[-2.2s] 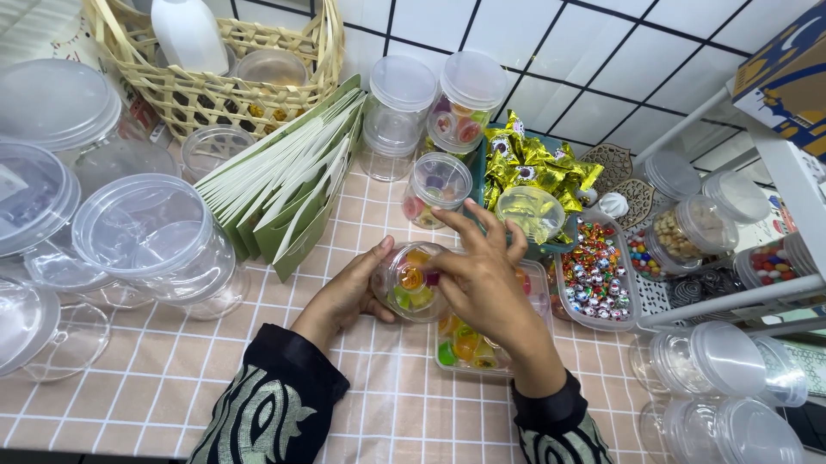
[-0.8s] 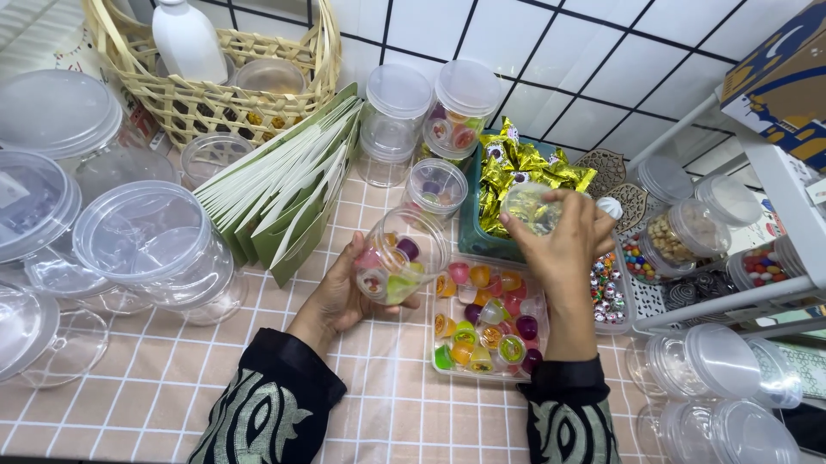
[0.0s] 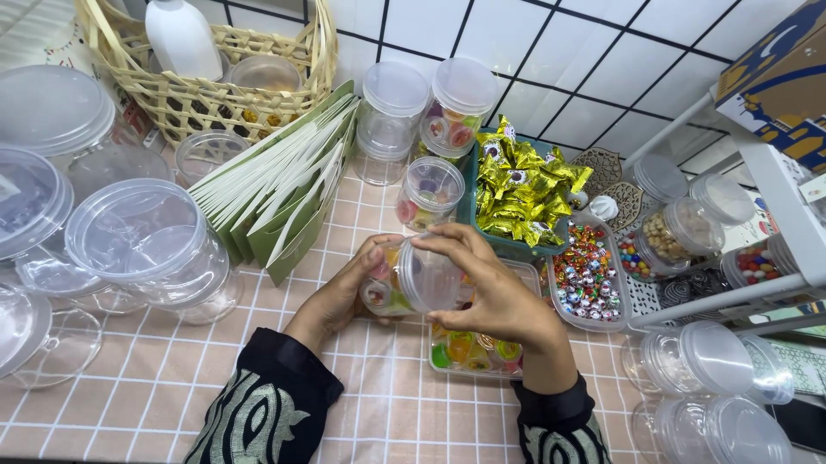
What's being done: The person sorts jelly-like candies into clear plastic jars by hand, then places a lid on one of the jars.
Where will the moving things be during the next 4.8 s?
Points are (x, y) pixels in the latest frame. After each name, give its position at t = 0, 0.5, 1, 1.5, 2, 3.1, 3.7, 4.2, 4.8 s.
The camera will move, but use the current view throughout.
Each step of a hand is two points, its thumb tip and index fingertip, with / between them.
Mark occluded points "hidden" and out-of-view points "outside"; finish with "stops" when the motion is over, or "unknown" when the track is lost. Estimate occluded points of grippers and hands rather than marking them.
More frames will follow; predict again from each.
clear plastic jar with jellies: (394, 280) (390, 271) (400, 280) (402, 262) (405, 262) (399, 258) (405, 263) (393, 198) (446, 172)
translucent round jar lid: (432, 275) (424, 270) (436, 283) (450, 261) (452, 266) (442, 260) (450, 268) (396, 163) (460, 144)
left hand: (383, 246)/(403, 241) (376, 242)/(399, 233) (397, 250)/(413, 238) (398, 274)/(388, 223) (407, 285)/(391, 228) (402, 282)/(386, 223) (412, 315)/(393, 233) (411, 227)/(358, 177) (462, 197)/(411, 153)
right hand: (429, 320)/(412, 239) (430, 269)/(430, 233) (434, 275)/(441, 233) (430, 300)/(433, 205) (432, 325)/(429, 212) (448, 293)/(440, 212) (437, 309)/(445, 215) (472, 266)/(490, 191) (456, 289)/(456, 241)

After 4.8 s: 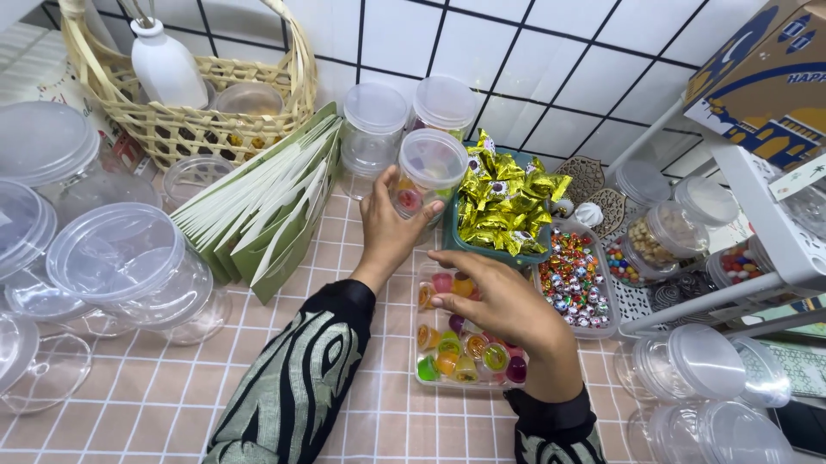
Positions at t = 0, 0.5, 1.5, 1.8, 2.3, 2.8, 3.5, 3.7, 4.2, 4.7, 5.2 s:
clear plastic jar: (370, 142) (379, 142) (398, 327) (392, 281) (381, 284) (387, 288) (388, 275) (371, 262) (366, 267) (372, 284) (378, 274)
translucent round jar lid: (377, 106) (377, 109) (425, 292) (434, 272) (419, 291) (434, 285) (434, 275) (467, 247) (494, 228) stops
left hand: (442, 208)/(392, 168) (382, 154)/(368, 103) (403, 305)/(400, 254) (364, 283)/(377, 235) (348, 247)/(398, 239) (367, 264)/(407, 253) (366, 268)/(383, 233) (316, 235)/(373, 233) (313, 240)/(364, 225) (323, 256)/(378, 229) (329, 259)/(371, 224)
right hand: (432, 299)/(433, 251) (426, 302)/(427, 258) (423, 307)/(423, 231) (416, 283)/(421, 223) (397, 330)/(388, 254) (417, 329)/(405, 244) (416, 317)/(410, 235) (445, 287)/(461, 203) (472, 242)/(486, 214) (440, 273)/(438, 265) (429, 303)/(440, 297)

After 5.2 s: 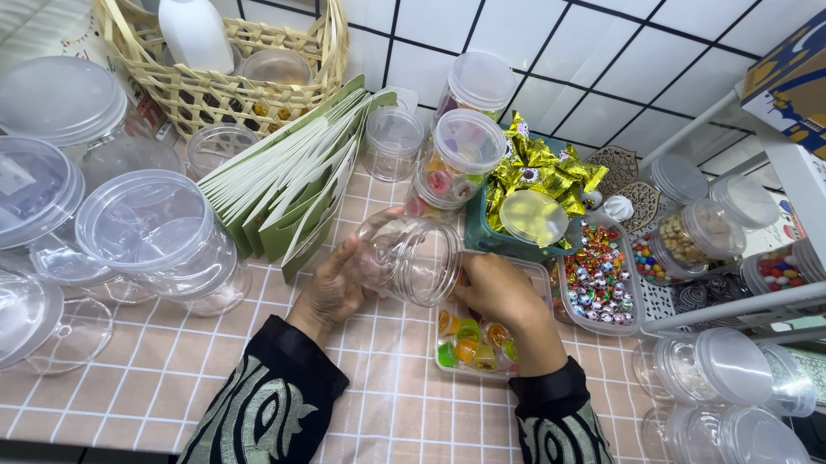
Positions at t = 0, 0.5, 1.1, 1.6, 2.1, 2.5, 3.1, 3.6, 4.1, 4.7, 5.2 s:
clear plastic jar: (405, 258) (414, 265) (411, 258) (408, 261) (409, 265) (409, 263) (418, 261) (419, 262) (421, 265) (413, 272) (404, 259)
orange jelly cup: (481, 272) (478, 271) (402, 269) (401, 269) (404, 274) (403, 267) (411, 263) (413, 267) (416, 267) (406, 276) (400, 266)
pink jelly cup: (463, 270) (463, 270) (463, 270) (463, 270) (468, 268) (473, 266) (437, 285) (433, 285) (407, 281) (384, 274) (379, 267)
left hand: (356, 240)/(398, 206) (377, 248)/(411, 232) (371, 239)/(401, 221) (366, 239)/(405, 215) (365, 233)/(415, 225) (371, 245)/(402, 216) (386, 278)/(404, 212) (394, 278)/(408, 213) (392, 263)/(412, 218) (372, 225)/(417, 225) (354, 235)/(405, 214)
right hand: (450, 290)/(460, 284) (496, 290)/(495, 285) (465, 284)/(455, 278) (478, 277)/(470, 266) (462, 286)/(457, 273) (472, 283)/(458, 264) (444, 301)/(441, 284) (444, 300)/(445, 280) (443, 287)/(423, 287) (507, 268)/(491, 256) (498, 273)/(489, 266)

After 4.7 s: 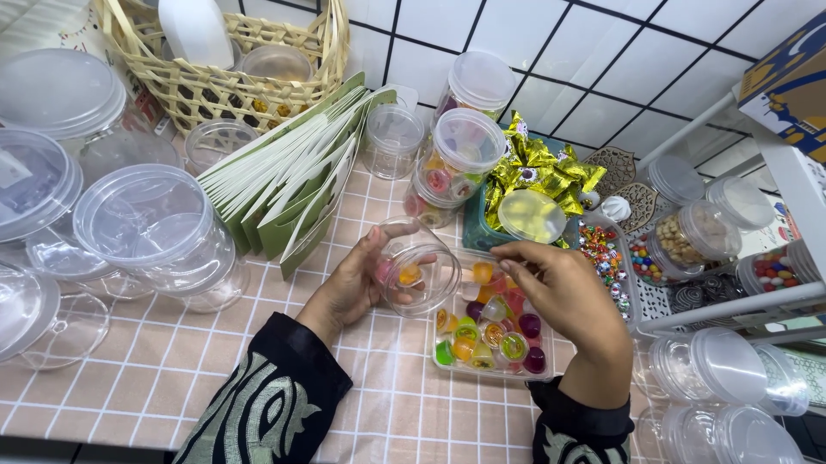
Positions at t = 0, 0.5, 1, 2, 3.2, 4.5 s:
clear plastic jar: (414, 271) (405, 257) (403, 256) (414, 263) (402, 256) (407, 259)
white jelly cup: (469, 290) (469, 290) (469, 290) (451, 268) hidden hidden
left hand: (375, 223)/(419, 224) (356, 232)/(407, 212) (357, 221)/(404, 207) (374, 272)/(394, 213) (352, 216)/(399, 211) (359, 239)/(409, 215)
right hand: (509, 267)/(493, 255) (498, 272)/(490, 265) (475, 285)/(469, 280) (471, 278)/(466, 273) (490, 306)/(482, 291) (463, 330)/(465, 322)

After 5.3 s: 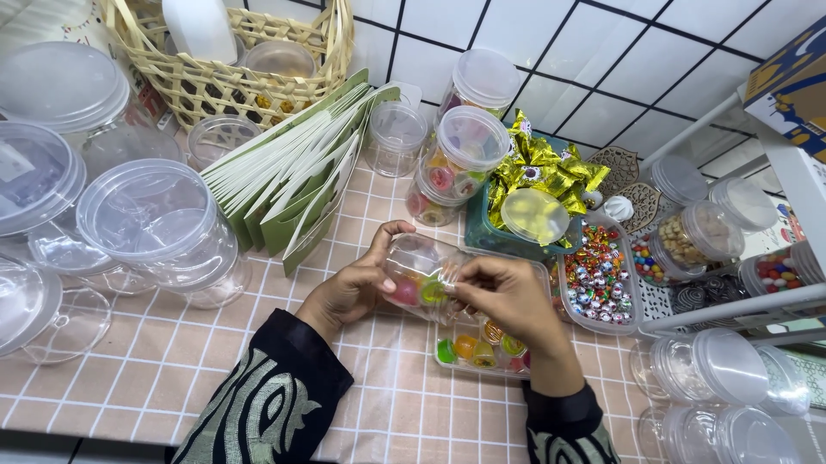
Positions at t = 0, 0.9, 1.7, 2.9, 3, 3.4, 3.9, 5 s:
clear plastic jar: (425, 276) (407, 268) (397, 261) (421, 275) (422, 274) (419, 269) (415, 265) (416, 252)
orange jelly cup: hidden (399, 277) (386, 275) (406, 291) (406, 290) (403, 288) (400, 284) (415, 270)
pink jelly cup: (404, 290) (381, 274) (371, 259) (398, 274) (398, 274) (393, 269) (388, 266) (395, 265)
white jelly cup: hidden (419, 264) (409, 268) (425, 288) (427, 287) (424, 282) (421, 277) (429, 253)
green jelly cup: (434, 291) (377, 249) (381, 238) (406, 257) (407, 257) (404, 253) (401, 249) (389, 245)
purple jelly cup: hidden hidden (450, 297) (430, 269) (432, 269) (425, 258) (423, 253) (407, 238)
left hand: (388, 289)/(410, 229) (363, 237)/(413, 210) (356, 213)/(411, 229) (389, 229)/(424, 252) (390, 227)/(425, 252) (380, 223)/(417, 246) (378, 224)/(413, 242) (369, 228)/(408, 237)
right hand: (451, 291)/(453, 286) (488, 278)/(477, 273) (462, 301)/(452, 292) (458, 271)/(450, 278) (460, 270)/(450, 280) (497, 258)/(466, 261) (514, 285)/(511, 283) (501, 280)/(491, 273)

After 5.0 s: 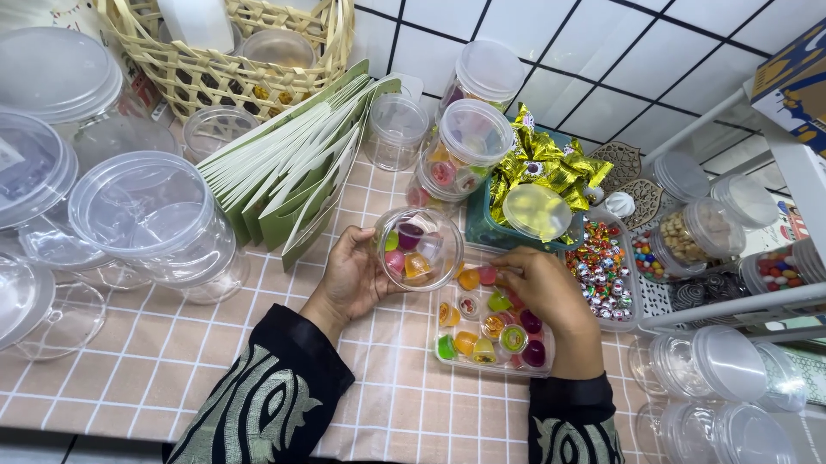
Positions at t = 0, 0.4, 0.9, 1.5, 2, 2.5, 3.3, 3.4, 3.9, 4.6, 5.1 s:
clear plastic jar: (417, 249) (412, 246) (418, 254) (425, 259) (424, 265) (424, 266) (427, 264) (426, 263) (412, 246) (411, 249) (406, 256)
orange jelly cup: (416, 267) (414, 265) (417, 271) (424, 283) (424, 287) (422, 290) (423, 290) (420, 287) (403, 271) (402, 275) (394, 278)
pink jelly cup: (395, 262) (390, 261) (395, 264) (402, 270) (408, 275) (407, 277) (409, 277) (405, 274) (387, 258) (386, 260) (380, 261)
white jelly cup: (430, 250) (428, 248) (432, 254) hidden hidden hidden hidden hidden (423, 266) (421, 266) (416, 273)
green jelly cup: (390, 241) (385, 238) (392, 244) (407, 251) (409, 253) (407, 256) (408, 256) (405, 255) (388, 237) stops
purple jelly cup: (409, 236) (407, 234) (412, 240) hidden hidden hidden (435, 260) (439, 255) (425, 241) (425, 242) (425, 250)
pink jelly cup: (487, 275) (487, 275) (484, 273) (422, 263) (422, 256) (417, 254) (419, 243) (419, 242) (409, 227) stops
left hand: (369, 224)/(409, 233) (367, 222)/(410, 232) (372, 226)/(410, 238) (388, 232)/(425, 252) (392, 233)/(430, 249) (392, 233)/(430, 248) (396, 230)/(434, 251) (393, 230)/(431, 250) (374, 217)/(416, 240) stops
right hand: (502, 278)/(492, 270) (489, 285)/(482, 278) (495, 274)/(491, 269) (436, 269)/(431, 264) (433, 257)/(441, 258) (433, 262)/(436, 266) (447, 265)/(429, 263) (459, 258)/(434, 258) (528, 283)/(522, 278) (468, 330)/(461, 289) (483, 330)/(489, 311)

